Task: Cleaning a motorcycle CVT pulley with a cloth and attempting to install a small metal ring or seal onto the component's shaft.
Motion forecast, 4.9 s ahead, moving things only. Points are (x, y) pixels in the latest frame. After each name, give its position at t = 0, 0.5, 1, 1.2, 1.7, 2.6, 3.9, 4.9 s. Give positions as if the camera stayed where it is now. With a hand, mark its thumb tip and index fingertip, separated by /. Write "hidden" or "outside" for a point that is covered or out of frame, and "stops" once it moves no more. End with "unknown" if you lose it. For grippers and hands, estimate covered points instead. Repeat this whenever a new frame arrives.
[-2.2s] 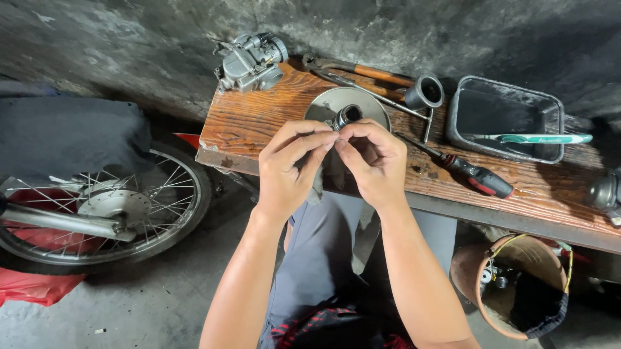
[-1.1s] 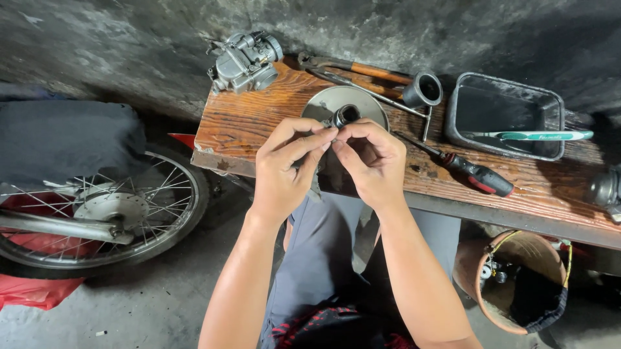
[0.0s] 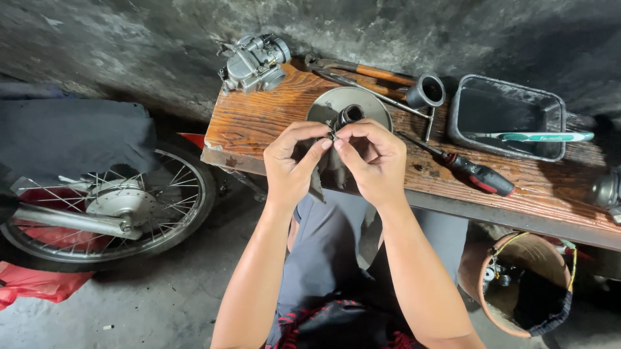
grey cloth rag: (318, 174) (321, 174) (320, 173) (321, 172) (317, 175) (315, 169) (317, 159) (313, 172)
small metal ring: (332, 137) (333, 139) (329, 140) (330, 140) (330, 143) (325, 138) (344, 130) (333, 138)
left hand: (328, 140)/(327, 127) (328, 142)/(328, 138) (328, 142)/(323, 126) (328, 142)/(326, 132) (327, 143)/(328, 135) (321, 141)/(319, 128) (317, 138)/(314, 129) (318, 142)/(322, 131)
right hand: (336, 140)/(338, 136) (333, 140)/(337, 138) (333, 140)/(337, 138) (333, 141)/(337, 139) (334, 140)/(336, 140) (332, 137)/(328, 130) (348, 134)/(346, 126) (336, 140)/(336, 132)

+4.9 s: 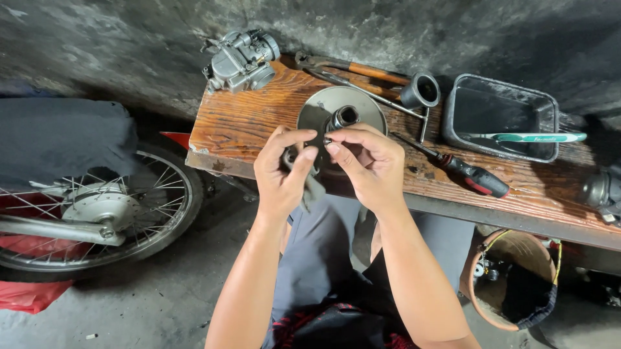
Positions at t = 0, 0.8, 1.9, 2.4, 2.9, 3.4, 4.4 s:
small metal ring: (327, 142) (322, 147) (328, 156) (365, 136) (356, 143) (348, 139) (350, 138)
left hand: (312, 146)/(316, 134) (317, 149)/(323, 138) (327, 159)/(326, 145) (281, 132)/(292, 117) (339, 143)/(338, 139) (344, 145)/(342, 142) (344, 147)/(345, 142)
right hand: (330, 144)/(330, 135) (327, 147)/(328, 148) (331, 161)/(334, 152) (369, 142)/(370, 136) (362, 144)/(361, 143) (351, 142)/(354, 138) (352, 140)/(355, 139)

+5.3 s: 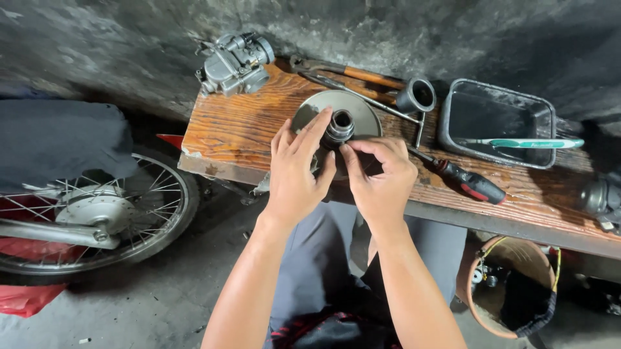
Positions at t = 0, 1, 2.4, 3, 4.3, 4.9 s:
grey cloth rag: (289, 174) (289, 175) (286, 170) (290, 175) (312, 151) (341, 173)
left hand: (330, 151)/(331, 109) (336, 146)/(332, 111) (338, 146)/(334, 108) (343, 146)/(335, 109) (286, 117)/(276, 122) (338, 172)/(346, 149)
right hand: (343, 146)/(350, 145) (346, 148)/(350, 145) (344, 151)/(345, 144) (353, 155)/(351, 151) (406, 174)/(409, 171) (359, 165)/(362, 160)

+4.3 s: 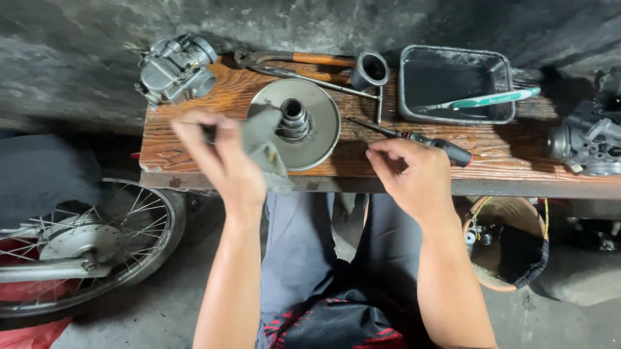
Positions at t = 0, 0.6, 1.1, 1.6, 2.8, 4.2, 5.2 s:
grey cloth rag: (262, 147) (297, 164) (276, 155) (252, 137) (323, 156) (311, 149) (316, 166)
small metal ring: hidden hidden (295, 150) (296, 142) (278, 137) (282, 138) (295, 136)
left hand: (226, 118)/(218, 125) (292, 164)/(293, 140) (286, 161)/(283, 160) (256, 144)/(216, 105) (280, 141)/(280, 122) (288, 143)/(283, 131) (289, 139)/(292, 124)
right hand: (370, 153)/(372, 150) (317, 152)/(320, 147) (296, 147)/(295, 154) (302, 139)/(299, 143) (332, 132)/(331, 129) (313, 124)/(311, 129) (301, 137)/(296, 136)

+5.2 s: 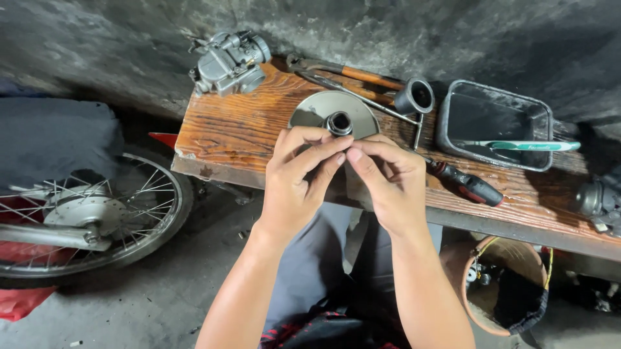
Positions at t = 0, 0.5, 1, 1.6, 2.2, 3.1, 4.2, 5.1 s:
grey cloth rag: (359, 182) (354, 182) (360, 181) (363, 178) (353, 162) (340, 196) (331, 191) (338, 184)
small metal ring: (346, 150) (338, 153) (341, 153) (346, 150) (344, 157) (333, 159) (337, 142) (337, 144)
left hand: (342, 152)/(350, 139) (335, 156)/(338, 146) (337, 155)/(339, 147) (346, 153)/(345, 143) (341, 157)/(339, 150) (331, 163)/(328, 157) (331, 146)/(332, 139) (332, 149)/(332, 137)
right hand: (350, 151)/(344, 149) (343, 151)/(337, 151) (345, 151)/(343, 156) (349, 150)/(349, 154) (353, 158)/(360, 126) (339, 157)/(347, 143) (343, 140)/(343, 136) (342, 148)/(343, 140)

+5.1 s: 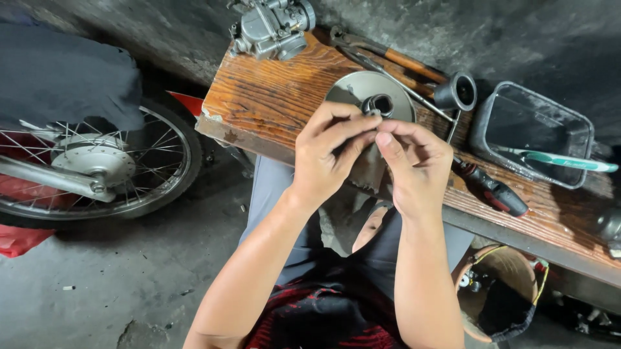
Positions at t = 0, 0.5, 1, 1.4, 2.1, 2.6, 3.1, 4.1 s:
grey cloth rag: (369, 170) (377, 178) (359, 172) (337, 178) (322, 147) outside outside (260, 29)
small metal ring: (377, 128) (394, 126) (377, 134) (380, 126) (385, 110) (416, 122) (394, 136) (384, 140)
left hand: (375, 132)/(378, 118) (388, 148)/(394, 114) (376, 147)/(374, 122) (364, 129)/(353, 129) (325, 113)/(335, 93) (300, 26)/outside (310, 25)/outside (383, 92)/(371, 77)
right hand: (381, 134)/(381, 125) (395, 125)/(393, 125) (385, 129)/(379, 128) (350, 142)/(358, 132) (396, 110)/(390, 102) (421, 125)/(421, 117) (397, 140)/(402, 136) (380, 144)/(391, 142)

